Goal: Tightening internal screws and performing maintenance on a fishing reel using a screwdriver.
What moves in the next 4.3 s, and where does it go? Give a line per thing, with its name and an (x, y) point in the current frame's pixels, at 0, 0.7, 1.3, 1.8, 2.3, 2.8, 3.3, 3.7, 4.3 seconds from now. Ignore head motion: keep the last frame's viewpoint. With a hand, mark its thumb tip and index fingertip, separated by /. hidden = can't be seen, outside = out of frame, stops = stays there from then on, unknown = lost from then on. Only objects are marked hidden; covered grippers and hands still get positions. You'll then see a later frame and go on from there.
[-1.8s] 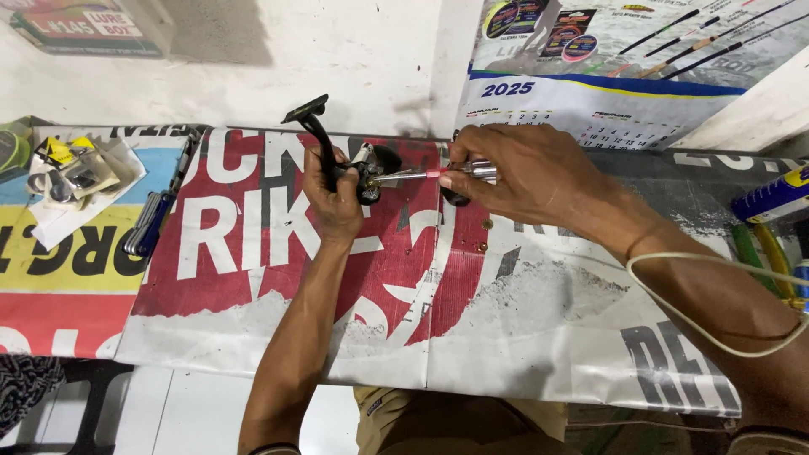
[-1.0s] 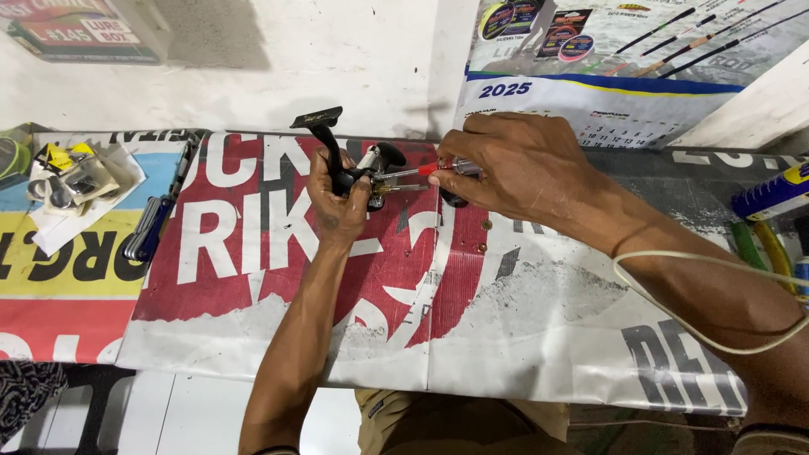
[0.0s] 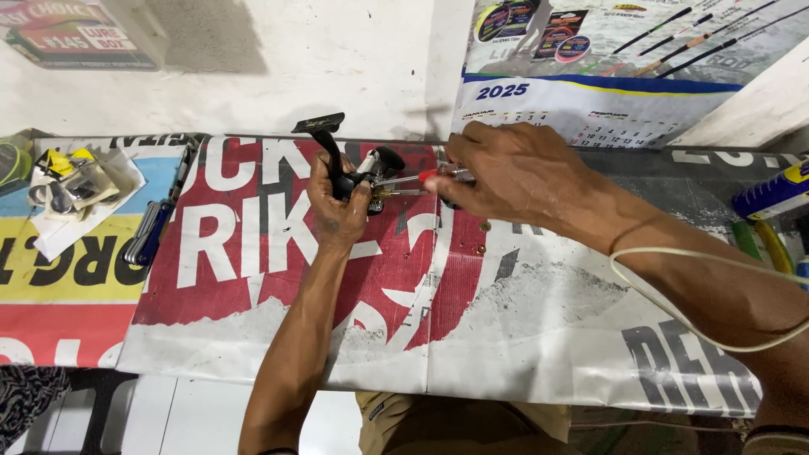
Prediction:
screwdriver with clear and red handle: (434, 174) (434, 173) (436, 175) (436, 174) (446, 166) (382, 206) (374, 210) (368, 208) (362, 208)
left hand: (363, 177)/(345, 173) (364, 178)/(345, 174) (363, 178)/(345, 173) (365, 175)/(347, 171) (347, 181)/(338, 177) (350, 184)/(355, 175) (354, 185)/(361, 176) stops
right hand: (435, 185)/(461, 163) (439, 191)/(457, 152) (452, 187)/(464, 161) (452, 187)/(460, 158) (457, 183)/(467, 159) (413, 205)/(374, 195) (403, 202)/(369, 193) (396, 208)/(373, 203) (387, 209)/(364, 193)

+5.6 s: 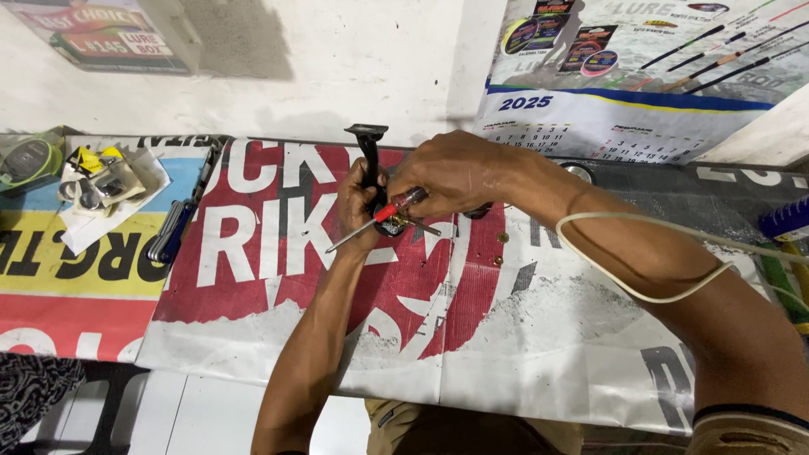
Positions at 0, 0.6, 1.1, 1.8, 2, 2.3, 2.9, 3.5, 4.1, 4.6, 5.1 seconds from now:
black fishing reel body: (379, 203) (365, 198) (319, 180) (346, 193) (360, 195) (370, 201) (370, 200) (373, 202) (371, 198) (366, 198) (364, 199)
screwdriver with clear and red handle: (386, 212) (405, 176) (426, 253) (462, 243) (463, 226) (449, 224) (449, 225) (465, 236) (457, 224) (441, 219) (436, 218)
left hand: (374, 191)/(380, 183) (346, 186)/(354, 175) (288, 175)/(309, 161) (301, 182)/(324, 171) (342, 184)/(344, 171) (364, 193)/(351, 177) (369, 196)/(354, 182) (381, 204)/(368, 189) (380, 191)/(365, 188) (363, 192)/(351, 189) (358, 192)/(346, 186)
right hand: (413, 217)/(398, 206) (415, 195)/(403, 183) (442, 256)/(445, 257) (485, 249)/(472, 241) (492, 241)/(470, 216) (476, 240)/(453, 214) (473, 241)/(453, 213) (479, 241)/(469, 249) (469, 239)/(502, 221) (442, 227)/(501, 227) (469, 194)/(483, 203)

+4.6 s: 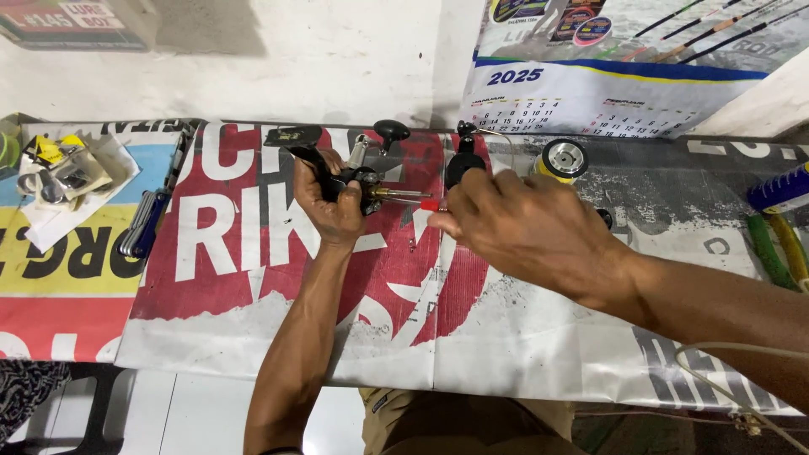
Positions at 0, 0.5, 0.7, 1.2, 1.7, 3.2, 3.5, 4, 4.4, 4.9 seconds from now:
left hand: (349, 178)/(336, 175) (344, 177)/(330, 171) (342, 178)/(329, 161) (340, 175)/(328, 166) (343, 177)/(320, 143) (352, 181)/(338, 171) (353, 175)/(342, 165) (352, 176)/(340, 167) (354, 177)/(342, 173) (348, 174)/(335, 167)
right hand: (434, 213)/(496, 212) (463, 177)/(477, 186) (433, 219)/(479, 191) (438, 217)/(474, 177) (431, 213)/(478, 192) (456, 219)/(479, 178) (457, 215)/(479, 189) (459, 224)/(476, 176) (452, 223)/(479, 174) (459, 209)/(480, 187)

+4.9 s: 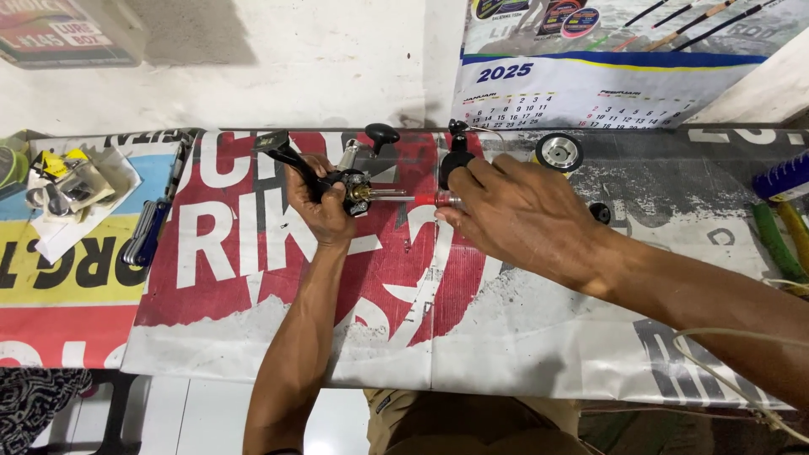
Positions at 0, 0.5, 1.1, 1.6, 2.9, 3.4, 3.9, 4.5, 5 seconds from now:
screwdriver with clear and red handle: (430, 198) (431, 204) (430, 243) (361, 243) (409, 226) (426, 214) (430, 212) (437, 215) (437, 216)
left hand: (334, 179)/(322, 173) (333, 182)/(321, 176) (316, 182)/(301, 175) (322, 184)/(311, 175) (319, 185)/(300, 178) (329, 186)/(310, 181) (343, 187)/(322, 179) (350, 188)/(332, 175) (351, 187)/(331, 167)
right hand: (442, 211)/(463, 188) (463, 196)/(458, 191) (444, 223)/(445, 206) (361, 219)/(366, 205) (435, 248)/(430, 231) (451, 225)/(436, 203) (446, 224)/(459, 207) (449, 230)/(470, 202) (449, 229)/(473, 210)

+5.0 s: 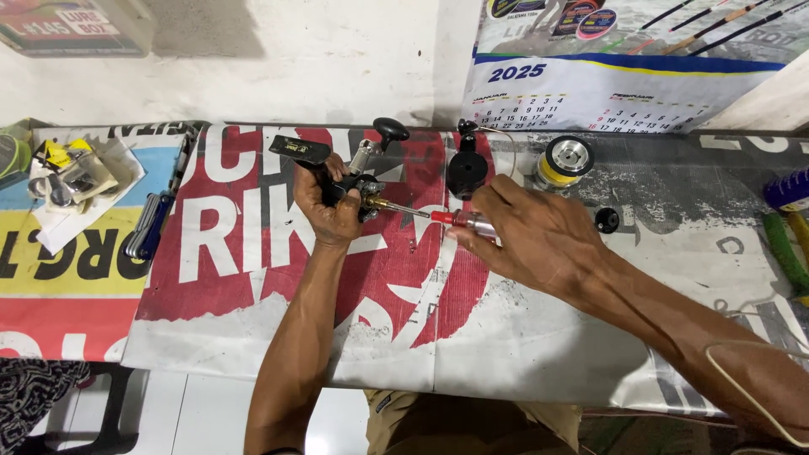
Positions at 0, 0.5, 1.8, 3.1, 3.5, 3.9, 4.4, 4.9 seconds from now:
black fishing reel body: (354, 191) (354, 191) (309, 176) (348, 190) (354, 193) (357, 191) (356, 192) (348, 192)
screwdriver with clear and red handle: (446, 217) (447, 216) (378, 269) (425, 208) (443, 214) (439, 211) (424, 198) (420, 203)
left hand: (358, 185)/(339, 164) (356, 185)/(339, 172) (287, 168)/(290, 152) (345, 183)/(326, 174) (360, 188)/(345, 172) (361, 184)/(345, 176) (345, 183)/(335, 175) (332, 185)/(321, 175)
right hand: (459, 232)/(483, 213) (465, 234)/(478, 210) (398, 267)/(383, 251) (449, 227)/(433, 209) (459, 228)/(441, 222) (486, 227)/(446, 198) (485, 185)/(443, 181) (417, 226)/(447, 170)

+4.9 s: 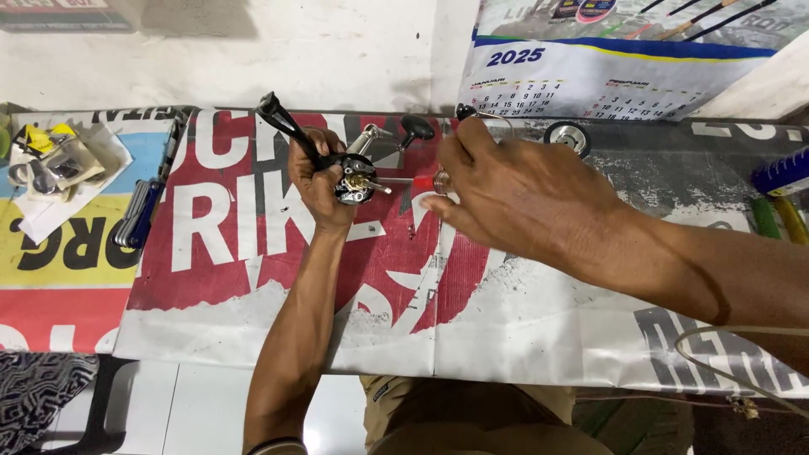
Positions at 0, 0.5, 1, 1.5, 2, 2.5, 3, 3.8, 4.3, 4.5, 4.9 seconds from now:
black fishing reel body: (350, 176) (348, 167) (337, 161) (349, 167) (361, 175) (362, 175) stops
screwdriver with clear and red handle: (427, 183) (411, 151) (386, 89) (394, 100) (424, 97) (430, 88) (400, 108) (404, 104) (403, 97) stops
left hand: (334, 168)/(322, 158) (330, 158)/(325, 149) (316, 143)/(320, 139) (333, 155)/(330, 147) (345, 162)/(345, 151) (348, 163)/(344, 154) (348, 161)/(343, 153) (354, 166)/(352, 155) stops
right hand: (424, 207)/(454, 149) (421, 146)/(428, 105) (386, 42)/outside (428, 61)/(389, 5) (475, 64)/(404, 69) (451, 77)/(427, 57) (446, 72)/(376, 76) (439, 65)/(388, 44) (407, 77)/(401, 58) (433, 74)/(386, 49) (436, 65)/(400, 40)

